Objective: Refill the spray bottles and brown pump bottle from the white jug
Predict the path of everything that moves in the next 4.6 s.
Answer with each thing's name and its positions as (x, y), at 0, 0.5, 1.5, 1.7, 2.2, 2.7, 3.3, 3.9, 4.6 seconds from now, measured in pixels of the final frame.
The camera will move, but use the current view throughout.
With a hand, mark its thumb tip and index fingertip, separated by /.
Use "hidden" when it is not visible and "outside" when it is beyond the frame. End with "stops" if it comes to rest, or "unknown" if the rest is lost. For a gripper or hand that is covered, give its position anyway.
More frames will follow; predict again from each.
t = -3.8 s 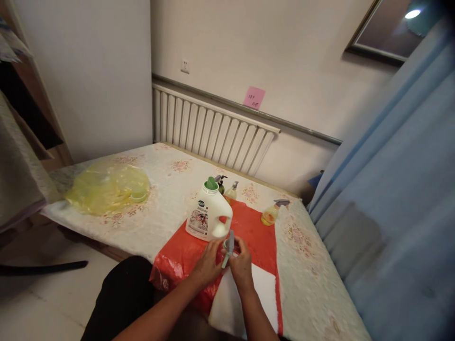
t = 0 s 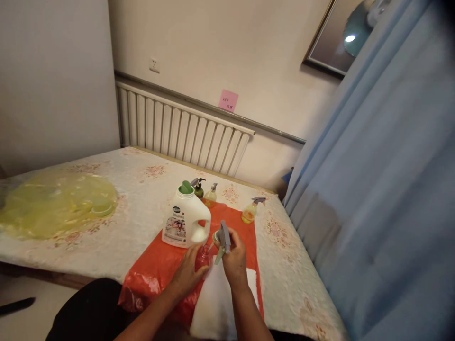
gray and green trigger spray head: (223, 239) (232, 236) (241, 237) (248, 236) (248, 231) (227, 245) stops
right hand: (217, 242)/(219, 230) (223, 237)/(228, 229) (233, 235)/(238, 228) (240, 231)/(244, 228) (248, 232)/(249, 224) (234, 243)/(230, 239) (233, 245)/(229, 239) (223, 270)/(217, 264) (221, 272)/(216, 272)

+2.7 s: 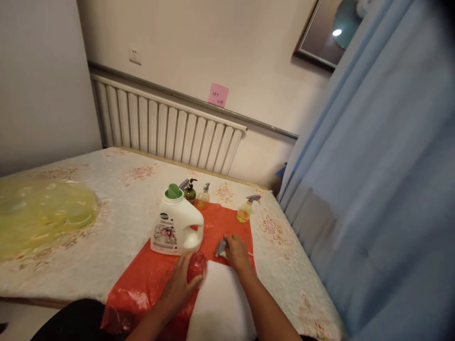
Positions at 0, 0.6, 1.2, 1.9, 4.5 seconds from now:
white jug with green spout: (174, 225) (174, 225) (174, 225) (174, 225) (161, 212)
right hand: (229, 246)/(225, 242) (228, 249)/(224, 243) (218, 277)/(212, 271) (217, 279)/(211, 279) (169, 206)/(176, 205)

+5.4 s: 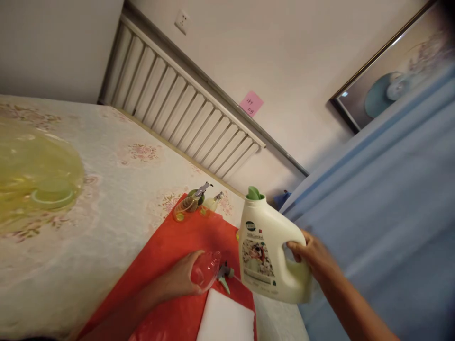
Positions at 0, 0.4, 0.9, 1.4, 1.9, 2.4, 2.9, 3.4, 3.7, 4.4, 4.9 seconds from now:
white jug with green spout: (269, 253) (278, 300) (271, 305) stops
right hand: (285, 242)/(288, 244) (286, 287)/(281, 276) (285, 311)/(272, 283) (279, 306)/(269, 281) (277, 302)/(269, 280) (277, 302)/(269, 281) (276, 301)/(268, 278) stops

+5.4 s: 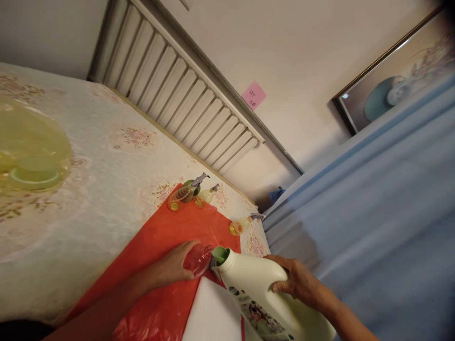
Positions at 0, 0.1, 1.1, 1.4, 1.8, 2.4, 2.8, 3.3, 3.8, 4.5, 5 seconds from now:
left hand: (196, 274)/(203, 242) (197, 273)/(204, 243) (199, 274)/(206, 245) (203, 273)/(207, 248) (206, 270)/(208, 249) (202, 273)/(206, 249) (207, 267)/(207, 249) (207, 269)/(208, 251) stops

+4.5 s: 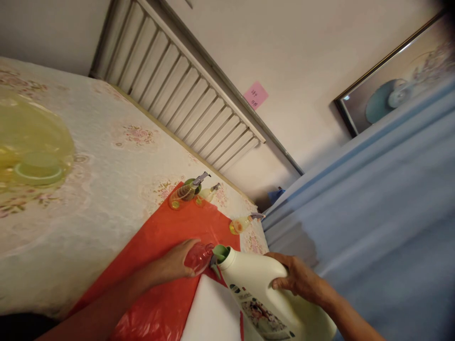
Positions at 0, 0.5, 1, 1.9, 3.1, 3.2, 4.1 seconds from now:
clear pink spray bottle: (198, 258) (197, 257) (198, 258) (202, 268) (201, 273) stops
gray and green trigger spray head: (214, 263) (214, 263) (214, 263) (214, 263) (214, 263) (218, 258) (274, 242)
white jug with green spout: (259, 291) (259, 291) (255, 294) (232, 222) (191, 221) stops
left hand: (203, 269)/(207, 248) (205, 268)/(208, 245) (193, 273)/(203, 242) (199, 282)/(207, 252) (198, 288)/(208, 256) (198, 287)/(208, 256) (201, 285)/(209, 262)
right hand: (269, 286)/(260, 264) (268, 287)/(260, 267) (273, 287)/(258, 267) (249, 226)/(249, 218) (225, 252)/(222, 245) (225, 262)/(221, 253) (261, 244)/(263, 237)

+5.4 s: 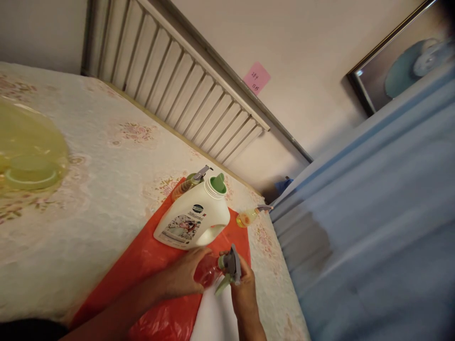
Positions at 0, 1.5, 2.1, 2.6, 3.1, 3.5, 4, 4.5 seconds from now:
gray and green trigger spray head: (231, 265) (226, 256) (229, 258) stops

